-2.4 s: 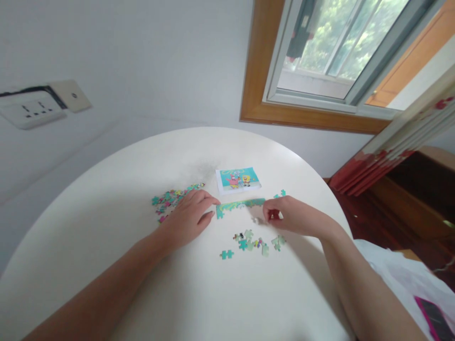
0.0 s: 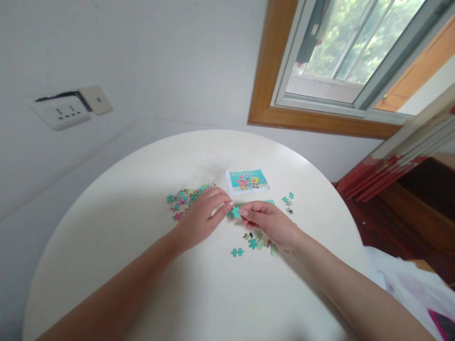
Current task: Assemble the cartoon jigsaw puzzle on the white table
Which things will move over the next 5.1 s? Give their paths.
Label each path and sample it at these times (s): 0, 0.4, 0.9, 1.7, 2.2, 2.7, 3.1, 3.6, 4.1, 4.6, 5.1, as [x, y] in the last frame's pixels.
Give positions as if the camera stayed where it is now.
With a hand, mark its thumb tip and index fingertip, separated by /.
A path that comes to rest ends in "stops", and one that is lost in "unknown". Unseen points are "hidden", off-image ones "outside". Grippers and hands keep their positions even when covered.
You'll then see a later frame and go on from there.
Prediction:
teal jigsaw edge piece: [236, 212] [234, 217] [234, 219] [227, 223] [231, 223] stops
right hand: [239, 212]/[240, 218] [237, 223]/[239, 225] [234, 226]/[240, 224] [233, 228]/[233, 225] [231, 230]/[234, 224] [234, 228]/[235, 226] [232, 225]/[234, 225] [244, 224]/[233, 224] [274, 199]/[264, 198] [301, 197]/[292, 197] [291, 197]/[284, 195]

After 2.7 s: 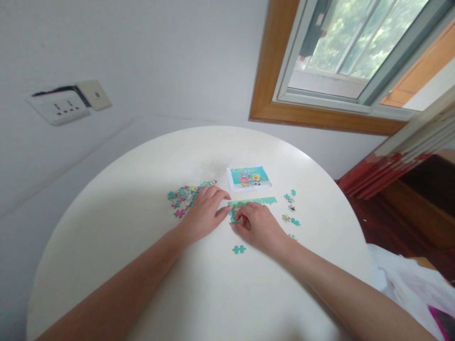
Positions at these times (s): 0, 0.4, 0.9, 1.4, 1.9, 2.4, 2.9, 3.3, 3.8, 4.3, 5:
teal jigsaw edge piece: [293, 192] [293, 192] [293, 192] [293, 192] [293, 192] hidden hidden hidden hidden [294, 191] [280, 198]
right hand: [235, 224]/[237, 223] [234, 221]/[235, 222] [246, 221]/[235, 221] [276, 196]/[266, 195] [303, 194]/[294, 194] [293, 194]/[286, 192] [291, 194]/[292, 196] [293, 197]/[284, 195] [292, 197]/[285, 194] [298, 194]/[293, 191] [284, 199]/[281, 198]

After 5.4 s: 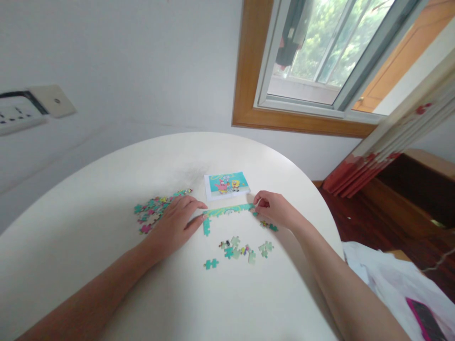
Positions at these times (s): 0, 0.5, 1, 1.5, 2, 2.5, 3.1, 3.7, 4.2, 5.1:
right hand: [256, 210]/[254, 207] [265, 209]/[260, 209] [262, 214]/[257, 211] [260, 215]/[256, 212] [263, 215]/[257, 211] [264, 215]/[257, 212] [259, 215]/[253, 206] [265, 210]/[257, 213] [270, 208]/[260, 210] [270, 204]/[260, 201]

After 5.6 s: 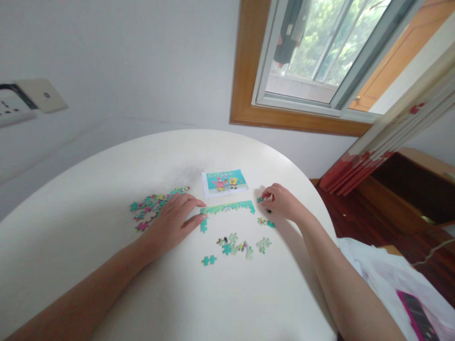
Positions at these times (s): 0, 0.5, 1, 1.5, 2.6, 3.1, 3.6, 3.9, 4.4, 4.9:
teal jigsaw edge piece: [260, 199] [259, 198] [255, 215] stops
right hand: [264, 202]/[263, 200] [268, 203]/[260, 198] [264, 217]/[256, 215] [264, 218]/[255, 215] [265, 217]/[258, 217] [263, 216]/[258, 214] [263, 216]/[258, 215] [264, 214]/[259, 218] [264, 213]/[259, 217] [269, 221]/[265, 218]

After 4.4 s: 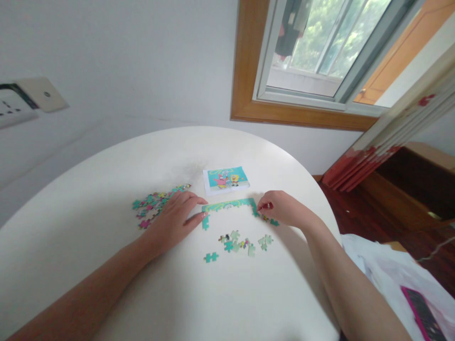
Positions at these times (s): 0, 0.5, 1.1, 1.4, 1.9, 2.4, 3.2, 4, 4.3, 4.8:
turquoise jigsaw edge piece: [229, 245] [229, 245] [229, 245] [229, 245] [229, 245] [228, 248] [222, 235] [225, 226] stops
yellow patterned jigsaw piece: [264, 218] [265, 218] [269, 208] stops
right hand: [265, 210]/[260, 214] [271, 218]/[266, 215] [271, 210]/[267, 208] [220, 264]/[216, 260] [221, 259]/[218, 243] [231, 254]/[229, 248] [227, 237]/[215, 239] [224, 232]/[227, 224] [224, 231]/[220, 221] [225, 229]/[222, 220]

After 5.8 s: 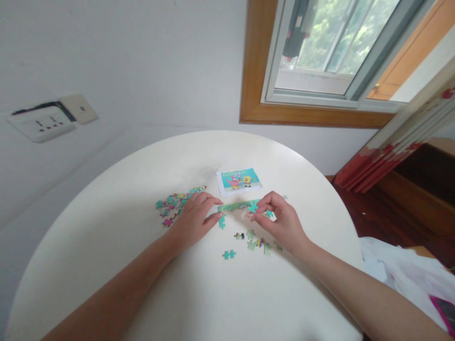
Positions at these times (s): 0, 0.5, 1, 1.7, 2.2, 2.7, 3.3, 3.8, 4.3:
turquoise jigsaw edge piece: [252, 207] [246, 213] [236, 220] [229, 228] [224, 229] stops
left hand: [219, 213]/[222, 205] [225, 212]/[228, 212] [228, 218]/[230, 221] [223, 219]/[226, 221] [220, 219]/[225, 215] stops
right hand: [249, 216]/[260, 210] [244, 222]/[254, 219] [236, 229]/[240, 220] [230, 235]/[234, 229] [225, 235]/[230, 231] [227, 234]/[227, 231] [233, 237]/[226, 236] [267, 204]/[259, 202] [293, 225]/[288, 225]

